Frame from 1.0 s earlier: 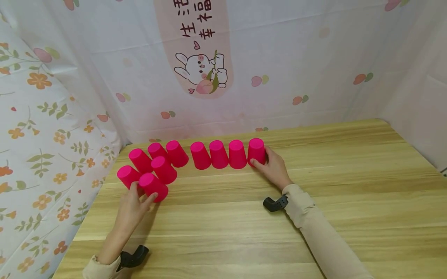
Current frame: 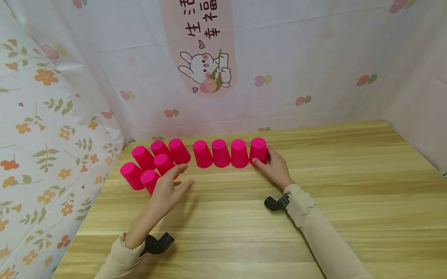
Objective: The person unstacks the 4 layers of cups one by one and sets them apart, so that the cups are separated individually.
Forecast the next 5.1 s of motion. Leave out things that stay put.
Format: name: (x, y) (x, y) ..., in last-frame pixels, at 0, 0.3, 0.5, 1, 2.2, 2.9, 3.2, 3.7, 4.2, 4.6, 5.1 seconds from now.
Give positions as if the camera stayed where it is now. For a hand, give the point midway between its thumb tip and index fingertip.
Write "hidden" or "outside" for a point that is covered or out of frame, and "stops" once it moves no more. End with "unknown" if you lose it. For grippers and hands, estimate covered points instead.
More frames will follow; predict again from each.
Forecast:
pink plastic cup: (203, 153) (203, 153) (203, 153) (204, 151) (202, 157) (186, 174) (173, 176) (152, 180) (121, 182) (120, 189) (126, 190)
left hand: (192, 175) (200, 158) (204, 149) (208, 143) (200, 146) (184, 164) (170, 166) (145, 167) (114, 172) (111, 179) (118, 180)

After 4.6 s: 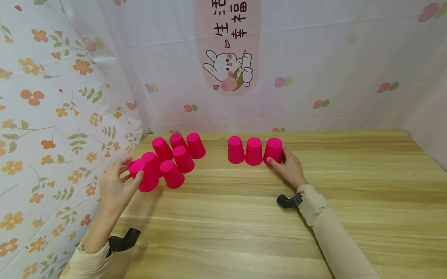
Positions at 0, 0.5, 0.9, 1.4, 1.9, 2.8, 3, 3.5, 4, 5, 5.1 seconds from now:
pink plastic cup: (172, 174) (172, 174) (172, 174) (172, 174) (182, 173) (182, 168) stops
pink plastic cup: (144, 176) (149, 177) (151, 178) (154, 179) (162, 174) stops
left hand: (137, 166) (141, 168) (144, 169) (147, 170) (157, 170) (177, 158) (192, 155) (218, 150) (227, 145) (236, 145) (236, 145)

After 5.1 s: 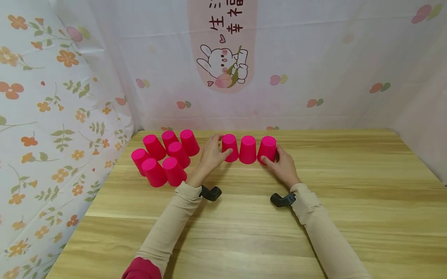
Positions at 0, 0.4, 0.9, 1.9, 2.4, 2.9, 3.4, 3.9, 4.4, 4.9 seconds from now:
pink plastic cup: (230, 147) (230, 148) (221, 154) (196, 166) (196, 163) (197, 160) (193, 156) stops
pink plastic cup: (248, 150) (248, 150) (248, 150) (248, 150) (248, 150) (248, 150) (248, 150) (248, 150) (248, 148) (230, 140)
left hand: (230, 143) (230, 144) (224, 149) (198, 160) (194, 156) (192, 150) (220, 145) (245, 137) (253, 140) (235, 131)

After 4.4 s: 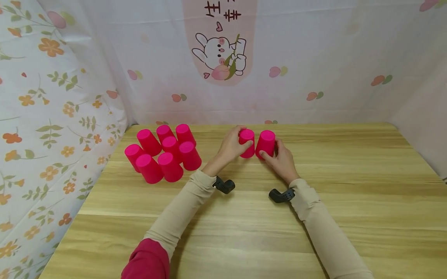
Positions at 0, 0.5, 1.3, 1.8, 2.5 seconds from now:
pink plastic cup: (247, 143) (227, 135) (201, 139) (201, 142) (197, 142)
left hand: (251, 135) (232, 126) (202, 131) (200, 133) (192, 171)

